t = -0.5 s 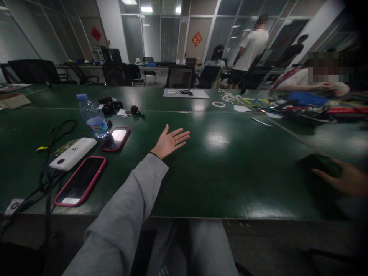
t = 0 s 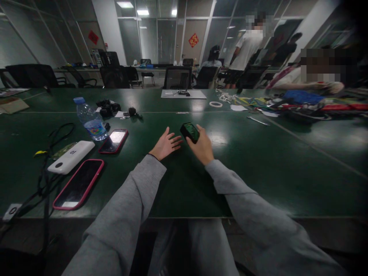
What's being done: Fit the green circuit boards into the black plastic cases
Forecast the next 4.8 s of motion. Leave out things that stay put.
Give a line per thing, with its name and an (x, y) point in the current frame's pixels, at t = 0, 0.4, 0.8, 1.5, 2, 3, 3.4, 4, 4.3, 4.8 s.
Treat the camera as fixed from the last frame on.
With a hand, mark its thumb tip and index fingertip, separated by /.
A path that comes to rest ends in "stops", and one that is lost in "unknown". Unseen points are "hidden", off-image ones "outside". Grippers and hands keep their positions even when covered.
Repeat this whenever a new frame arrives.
black plastic case: (189, 133) (172, 135) (173, 137) (175, 137) (176, 137) (179, 135) (174, 138) (170, 140) (174, 136) (184, 132)
green circuit board: (191, 132) (173, 137) (174, 139) (176, 138) (177, 139) (179, 136) (174, 137) (168, 139) (164, 140) (168, 139)
left hand: (170, 127)/(179, 132) (172, 130)/(177, 133) (175, 132)/(176, 132) (174, 129)/(176, 133) (174, 131)/(175, 134) (173, 137)/(175, 136) (169, 131)/(176, 134) (159, 131)/(176, 133) stops
right hand: (189, 138)/(196, 124) (175, 141)/(179, 131) (180, 137)/(182, 136) (178, 137)/(182, 135) (178, 138)/(183, 136) (181, 137)/(186, 134) (173, 144)/(176, 133) (169, 148)/(174, 135) (173, 144)/(178, 132) (182, 139)/(189, 129)

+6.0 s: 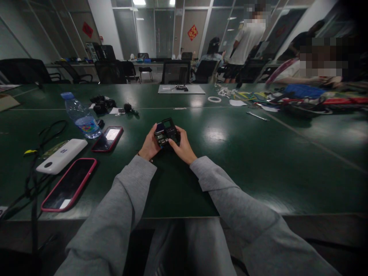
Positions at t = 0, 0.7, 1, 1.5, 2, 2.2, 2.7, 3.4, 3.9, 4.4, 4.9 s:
black plastic case: (171, 131) (169, 131) (170, 130) (171, 131) (171, 131) (171, 132) (181, 131) (182, 129) (184, 129) (183, 129) (180, 130)
green circuit board: (161, 136) (160, 137) (160, 135) (160, 136) (160, 137) (160, 136) (159, 134) (162, 129) (161, 130) (157, 127) (157, 133)
left hand: (157, 124)/(168, 126) (164, 129)/(167, 126) (163, 129)/(167, 125) (163, 129)/(167, 125) (163, 129)/(167, 125) (163, 129)/(168, 126) (155, 124)/(161, 128) (167, 136)/(161, 125) (165, 136)/(163, 126) (166, 131)/(159, 124) (153, 125)/(157, 127)
right hand: (170, 140)/(174, 127) (169, 141)/(174, 127) (169, 140)/(174, 126) (171, 138)/(174, 126) (170, 139)/(174, 127) (168, 140)/(174, 128) (188, 126)/(182, 130) (187, 126)/(183, 129) (183, 136)/(187, 125) (179, 134)/(185, 126) (179, 133)/(186, 123)

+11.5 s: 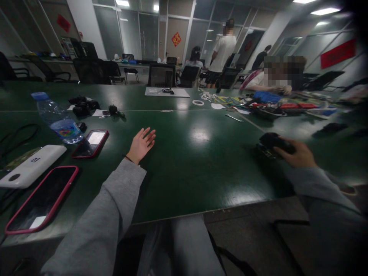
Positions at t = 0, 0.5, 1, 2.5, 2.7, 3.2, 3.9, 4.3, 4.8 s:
black plastic case: (275, 143) (250, 140) (195, 129) (158, 136) stops
green circuit board: (267, 153) hidden hidden (161, 146) (161, 148) hidden hidden hidden hidden
left hand: (145, 130)/(149, 129) (146, 130)/(150, 130) (145, 128)/(150, 128) (158, 139)/(157, 132) (156, 141)/(156, 132) (156, 142)/(154, 130) (156, 142)/(155, 132) (157, 139)/(154, 132) (158, 139)/(153, 131)
right hand: (275, 149)/(280, 139) (249, 144)/(256, 137) (196, 131)/(198, 124) (160, 140)/(161, 135) (159, 143)/(159, 137) stops

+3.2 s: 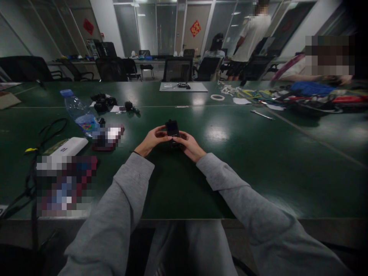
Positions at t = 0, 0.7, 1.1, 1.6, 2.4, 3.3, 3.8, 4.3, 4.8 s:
black plastic case: (173, 133) (173, 134) (173, 134) (172, 134) (172, 134) (170, 137) (165, 134) (169, 137) (169, 135)
green circuit board: hidden hidden hidden hidden hidden (166, 128) (166, 135) stops
left hand: (170, 138)/(168, 126) (170, 139)/(169, 128) (171, 135)/(168, 128) (172, 136)/(167, 127) (173, 134)/(166, 127) (170, 127)/(176, 129) (161, 123)/(168, 127) (161, 122)/(179, 130) (156, 123)/(175, 129)
right hand: (174, 138)/(176, 132) (173, 140)/(175, 133) (173, 140)/(175, 133) (173, 140)/(175, 133) (172, 140)/(175, 133) (171, 143)/(169, 132) (180, 128)/(178, 133) (173, 133)/(170, 136) (168, 142)/(169, 128)

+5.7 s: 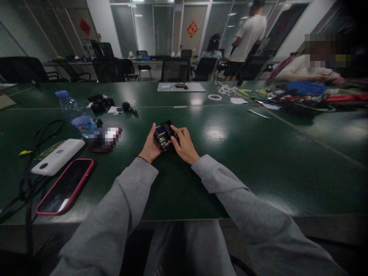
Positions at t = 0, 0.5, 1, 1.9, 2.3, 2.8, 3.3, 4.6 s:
right hand: (172, 137)/(171, 125) (172, 137)/(171, 126) (172, 137)/(172, 127) (171, 137)/(174, 128) stops

